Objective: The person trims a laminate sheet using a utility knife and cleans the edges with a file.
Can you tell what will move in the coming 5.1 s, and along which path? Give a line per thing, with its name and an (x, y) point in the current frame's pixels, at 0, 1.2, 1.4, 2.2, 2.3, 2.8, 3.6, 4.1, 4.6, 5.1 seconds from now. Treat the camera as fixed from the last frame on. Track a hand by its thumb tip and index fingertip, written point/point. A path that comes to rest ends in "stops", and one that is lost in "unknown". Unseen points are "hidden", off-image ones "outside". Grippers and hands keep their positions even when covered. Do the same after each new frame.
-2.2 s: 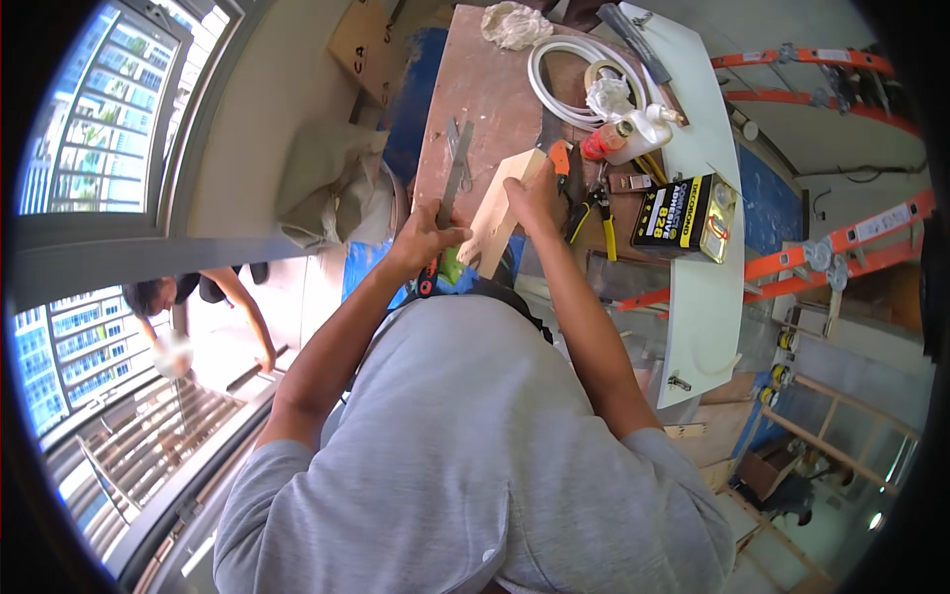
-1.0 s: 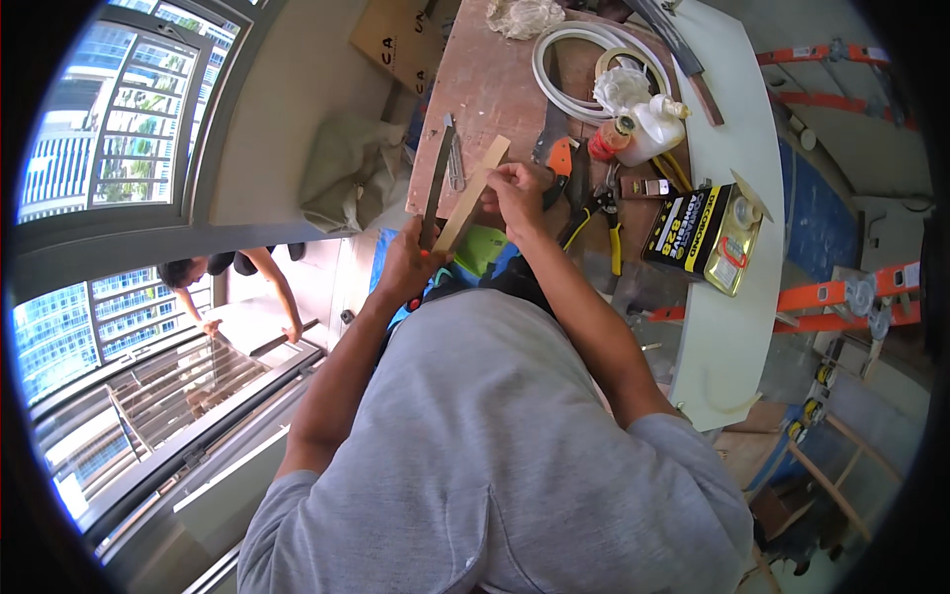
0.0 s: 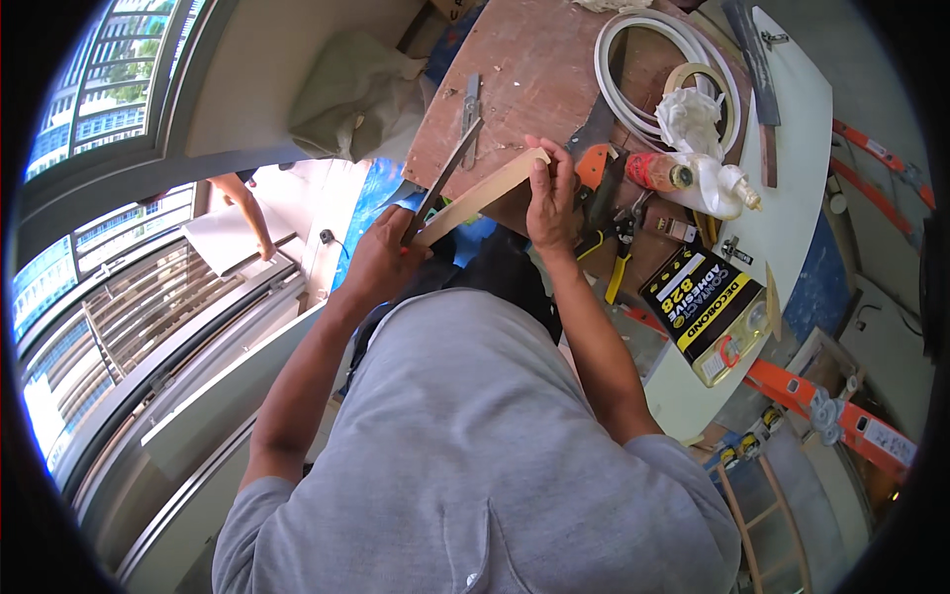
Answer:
light wood laminated board: (478, 198) (499, 180) (496, 181) (494, 189) (493, 190) (489, 187) (489, 185) (481, 182) (478, 184) (480, 190)
metal file with black and red handle: (433, 193) (493, 184) (490, 180) (496, 184) (495, 185) (491, 169) (491, 178) (475, 184) (470, 170) (464, 189)
left hand: (423, 250)/(414, 231) (448, 248)/(465, 192) (445, 248)/(460, 190) (441, 263)/(470, 198) (442, 262)/(470, 195) (438, 242)/(465, 178) (442, 252)/(468, 184) (426, 256)/(455, 188) (426, 238)/(454, 178) (426, 248)/(451, 193)
right hand: (538, 159)/(536, 144) (523, 157)/(533, 147) (525, 156)/(536, 146) (521, 156)/(538, 147) (521, 156)/(539, 146) (520, 156)/(536, 146) (521, 155)/(535, 144) (511, 150)/(530, 141) stops

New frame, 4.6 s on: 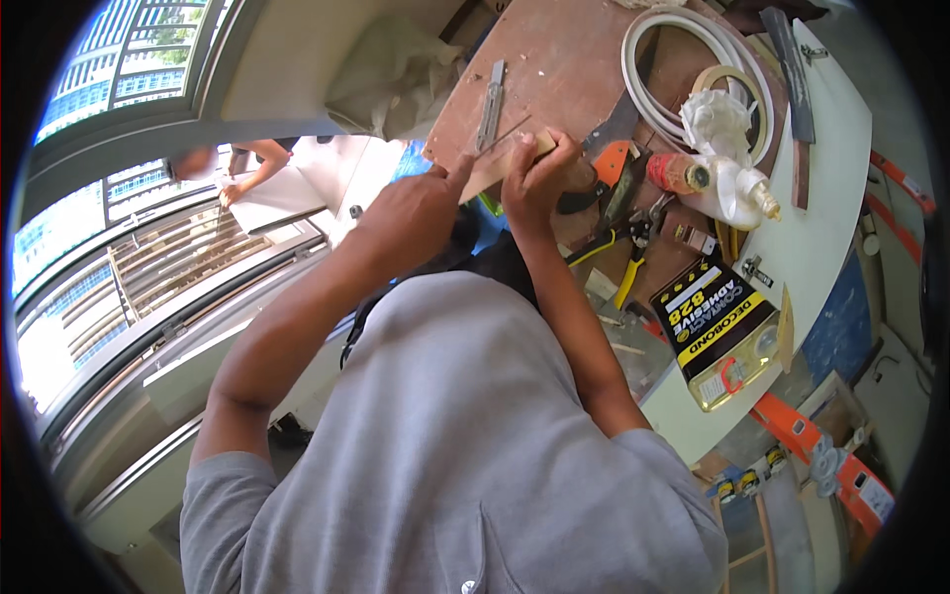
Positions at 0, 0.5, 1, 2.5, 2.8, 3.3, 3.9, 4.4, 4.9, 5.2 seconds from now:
light wood laminated board: (491, 169) (492, 175) (486, 174) (484, 186) (481, 188) stops
metal file with black and red handle: (481, 153) (475, 171) (463, 175) (451, 191) (441, 200) (436, 203) (421, 211) (421, 207) (419, 210) (414, 218)
left hand: (430, 214)/(465, 159) (429, 224)/(462, 174) (415, 227)/(445, 175) (403, 243)/(434, 189) (394, 264)/(423, 206) (386, 264)/(418, 214) (385, 264)/(411, 214) (383, 257)/(411, 211) (379, 260)/(408, 213) (379, 263)/(404, 219)
right hand: (524, 141)/(549, 133) (528, 140)/(547, 126) (523, 136)/(544, 123) (516, 143)/(549, 121) (516, 145)/(550, 123) (516, 144)/(549, 121) stops

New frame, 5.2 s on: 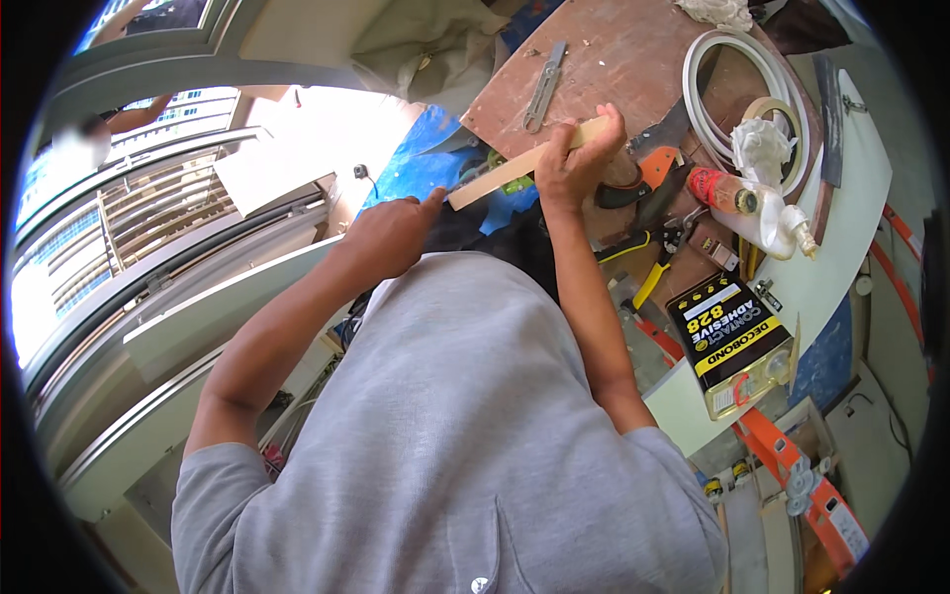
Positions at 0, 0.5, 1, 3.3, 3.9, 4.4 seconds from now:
light wood laminated board: (520, 166) (535, 171) (529, 159) (533, 66) (527, 56) (526, 50)
metal file with black and red handle: (451, 187) (426, 172) (433, 137) (397, 55) (395, 54) (381, 49)
left hand: (406, 231)/(439, 186) (410, 219)/(421, 187) (465, 167)/(452, 152) (430, 62)/(421, 56) (431, 58)/(422, 51) (416, 62)/(411, 55)
right hand: (571, 121)/(610, 105) (588, 145)/(622, 126) (634, 142)/(647, 119) (536, 234)/(529, 215) (446, 211)/(448, 204) (604, 98)/(613, 51)

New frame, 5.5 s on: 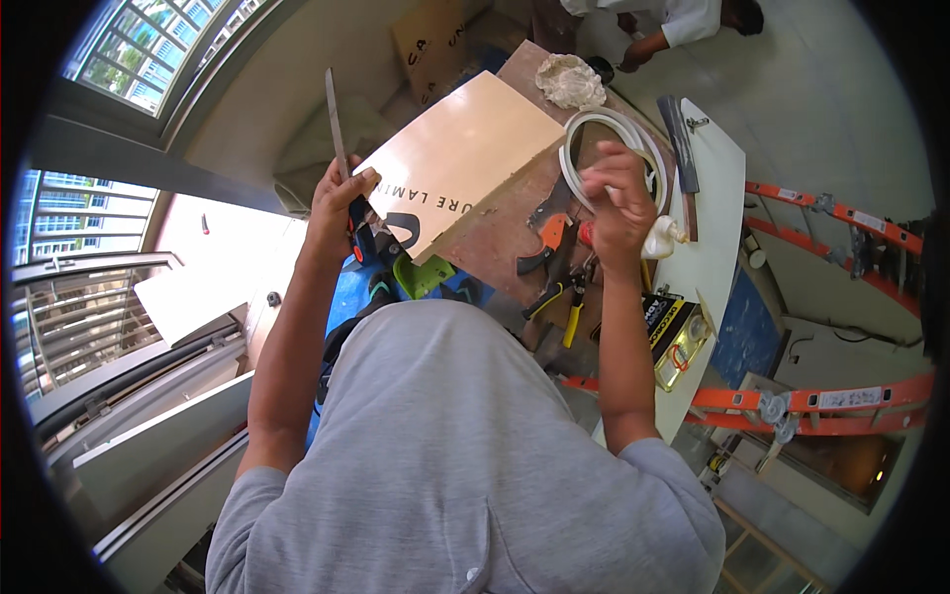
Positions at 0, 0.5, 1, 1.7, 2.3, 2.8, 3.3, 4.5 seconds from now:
light wood laminated board: (457, 160) (467, 163) (459, 155) (492, 187) (489, 251) (481, 253) (487, 253) (490, 241)
metal file with black and red handle: (341, 157) (345, 153) (337, 155) (384, 204) (440, 231) (463, 213) (487, 223) (513, 227)
left hand: (369, 169)/(364, 162) (373, 170)/(368, 160) (370, 166)/(362, 158) (404, 212)/(398, 212) (444, 250)/(449, 243) (458, 242)/(455, 251) (474, 261)/(474, 231) (504, 283)/(498, 242)
right hand: (561, 193)/(569, 176) (515, 200)/(512, 185) (532, 198)/(533, 189) (508, 184)/(527, 164) (489, 248)/(518, 226) (494, 205)/(514, 182) (519, 209)/(516, 205) (519, 209)/(517, 210)

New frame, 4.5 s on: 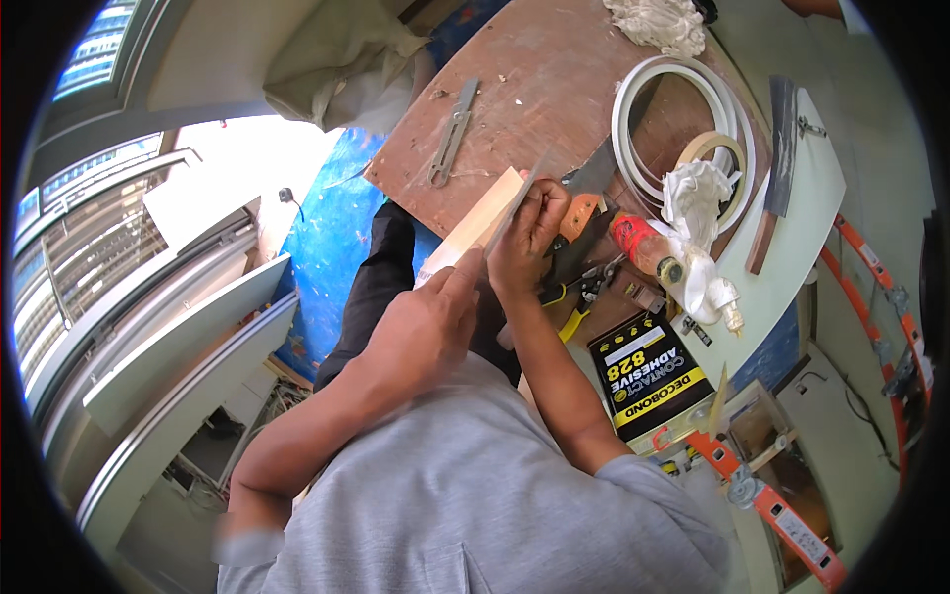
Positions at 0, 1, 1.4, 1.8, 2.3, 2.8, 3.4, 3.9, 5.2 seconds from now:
light wood laminated board: (475, 226) (485, 218) (478, 231) (471, 236) (470, 238) (473, 231) hidden hidden (454, 292)
metal file with black and red handle: (502, 226) (486, 212) (491, 222) (482, 218) (472, 222) (484, 209) (491, 211) (496, 208) (486, 279)
left hand: (469, 305)/(473, 247) (461, 254)/(467, 230) (458, 281)/(468, 244) (450, 273)/(459, 242) (451, 259)/(458, 240) (455, 257)/(459, 239) (464, 254)/(465, 243) (462, 261)/(463, 248) (418, 278)/(463, 269)
right hand: (527, 188)/(526, 185) (522, 188)/(520, 185) (519, 181)/(518, 180) (516, 179)/(516, 175) (514, 184)/(517, 182) (516, 179)/(517, 178) (517, 178)/(520, 178) (520, 175)/(523, 176) (479, 311)/(499, 263)

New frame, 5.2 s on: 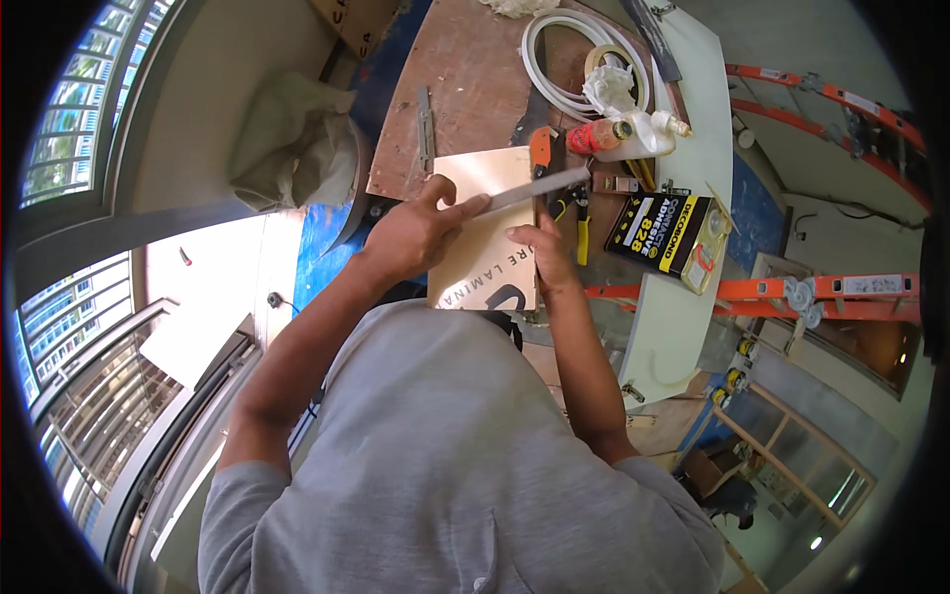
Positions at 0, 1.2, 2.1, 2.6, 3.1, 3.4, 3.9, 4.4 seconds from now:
light wood laminated board: (484, 232) (529, 194) (456, 189) (455, 188) (454, 190) (448, 181) stops
metal file with black and red handle: (505, 198) (441, 188) hidden hidden hidden hidden hidden hidden
left hand: (452, 229)/(485, 198) (464, 115)/(480, 118) (419, 184)/(414, 149) (411, 184)/(409, 144) (413, 188)/(410, 155) (406, 172)/(404, 142) stops
right hand: (512, 230)/(505, 195) (581, 206)/(570, 157) (573, 113)/(559, 123) (565, 85)/(558, 99) (547, 88)/(553, 101) (537, 129)/(542, 134) (530, 117)/(537, 124) (534, 97)/(534, 112)

